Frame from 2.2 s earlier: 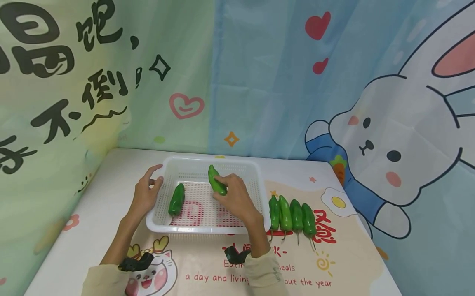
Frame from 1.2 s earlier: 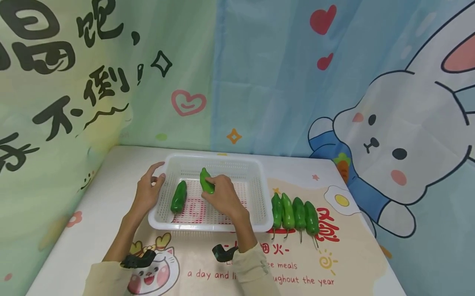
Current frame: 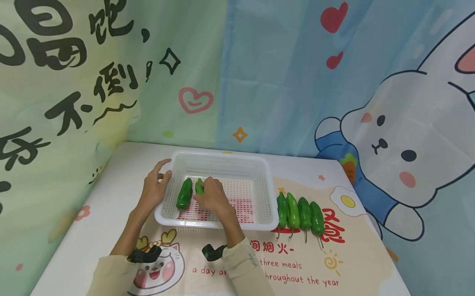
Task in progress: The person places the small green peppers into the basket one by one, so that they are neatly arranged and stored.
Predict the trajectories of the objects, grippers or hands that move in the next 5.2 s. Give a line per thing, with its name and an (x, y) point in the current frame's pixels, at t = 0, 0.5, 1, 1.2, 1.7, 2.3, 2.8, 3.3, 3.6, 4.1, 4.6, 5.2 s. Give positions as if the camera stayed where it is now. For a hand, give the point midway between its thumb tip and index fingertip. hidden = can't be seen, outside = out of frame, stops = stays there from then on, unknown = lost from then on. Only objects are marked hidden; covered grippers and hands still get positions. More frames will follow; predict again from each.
right hand: (207, 194) (203, 197) (207, 194) (209, 190) (220, 182) (234, 179) (253, 180) (277, 183) (290, 187) (311, 197) (316, 209) (316, 215)

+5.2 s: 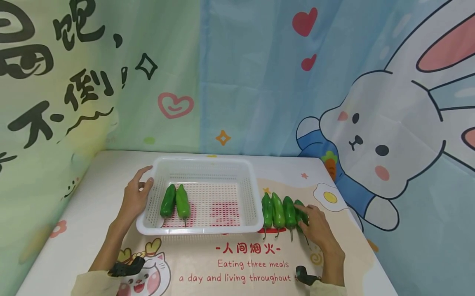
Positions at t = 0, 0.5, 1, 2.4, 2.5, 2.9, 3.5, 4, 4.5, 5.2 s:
dark green pepper: (301, 215) (301, 215) (301, 214) (299, 204) (296, 202) (288, 199) (277, 193) (263, 189) (247, 187) (229, 187)
right hand: (300, 212) (300, 214) (299, 213) (297, 205) (295, 204) (287, 201) (277, 196) (263, 192) (248, 190) (229, 190)

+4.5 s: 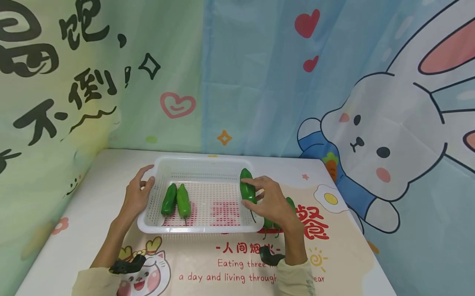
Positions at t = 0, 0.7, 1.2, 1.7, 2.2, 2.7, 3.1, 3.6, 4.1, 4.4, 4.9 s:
dark green pepper: (247, 187) (229, 187) (215, 189) (205, 190) (199, 194) (192, 199) stops
right hand: (248, 190) (230, 190) (216, 190) (205, 192) (200, 195) (194, 199) (195, 200) (198, 196) (208, 187) (215, 184) (228, 183)

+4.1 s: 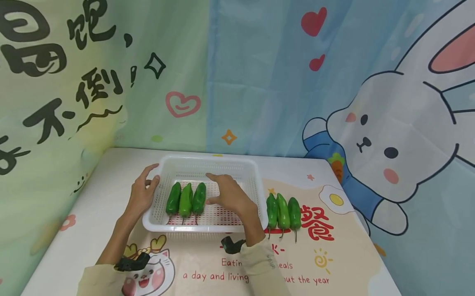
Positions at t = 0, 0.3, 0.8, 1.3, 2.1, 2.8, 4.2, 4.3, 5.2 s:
right hand: (213, 187) (220, 183) (232, 183) (250, 186) (278, 190) (294, 205) (293, 212) stops

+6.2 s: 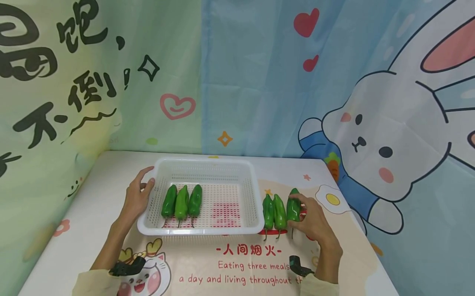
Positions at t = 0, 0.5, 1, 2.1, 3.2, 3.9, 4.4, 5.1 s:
dark green pepper: (293, 206) (289, 203) (284, 200) (268, 193) (242, 190) (224, 194) (215, 196) (209, 199)
right hand: (292, 208) (289, 204) (284, 201) (270, 195) (244, 193) (226, 196) (217, 197) (212, 199)

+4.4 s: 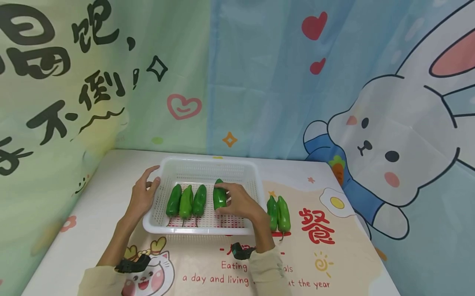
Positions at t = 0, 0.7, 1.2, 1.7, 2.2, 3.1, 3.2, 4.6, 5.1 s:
dark green pepper: (220, 196) (213, 199) stops
right hand: (221, 197) (216, 200) (213, 200) (213, 200) (217, 198) (228, 188) (232, 187) (269, 188) (278, 194)

